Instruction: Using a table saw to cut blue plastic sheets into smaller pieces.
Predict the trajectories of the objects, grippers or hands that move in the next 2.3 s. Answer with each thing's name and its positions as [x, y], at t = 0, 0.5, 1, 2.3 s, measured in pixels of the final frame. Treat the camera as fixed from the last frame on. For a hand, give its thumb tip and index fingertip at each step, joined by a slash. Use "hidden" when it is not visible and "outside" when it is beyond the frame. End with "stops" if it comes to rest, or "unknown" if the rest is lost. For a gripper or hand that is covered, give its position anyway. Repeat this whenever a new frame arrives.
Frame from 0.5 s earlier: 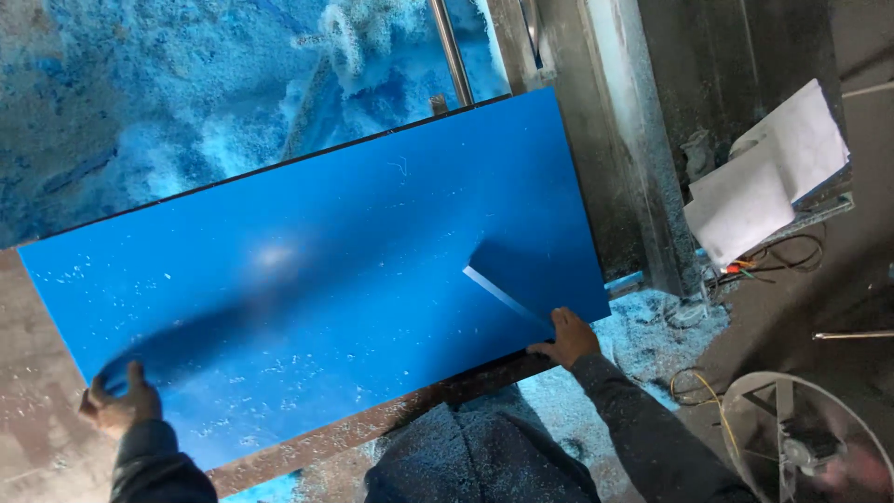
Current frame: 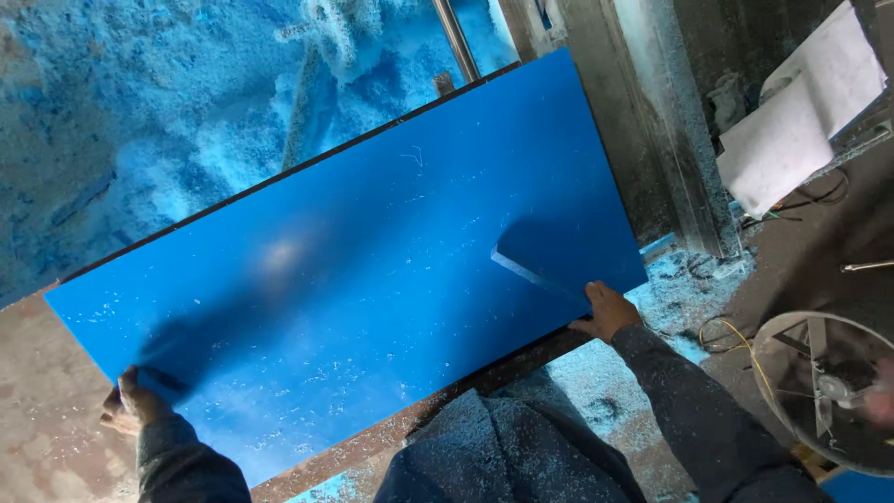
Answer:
large blue plastic sheet: [360, 268] [376, 253] [380, 239] [443, 220]
narrow blue plastic strip: [542, 279] [548, 262] [542, 249] [683, 285]
left hand: [130, 371]/[125, 385] [149, 348]/[148, 359] [152, 340]/[152, 346] [542, 305]/[511, 248]
right hand: [575, 323]/[588, 282] [581, 306]/[593, 266] [597, 286]/[592, 253] [711, 322]/[698, 339]

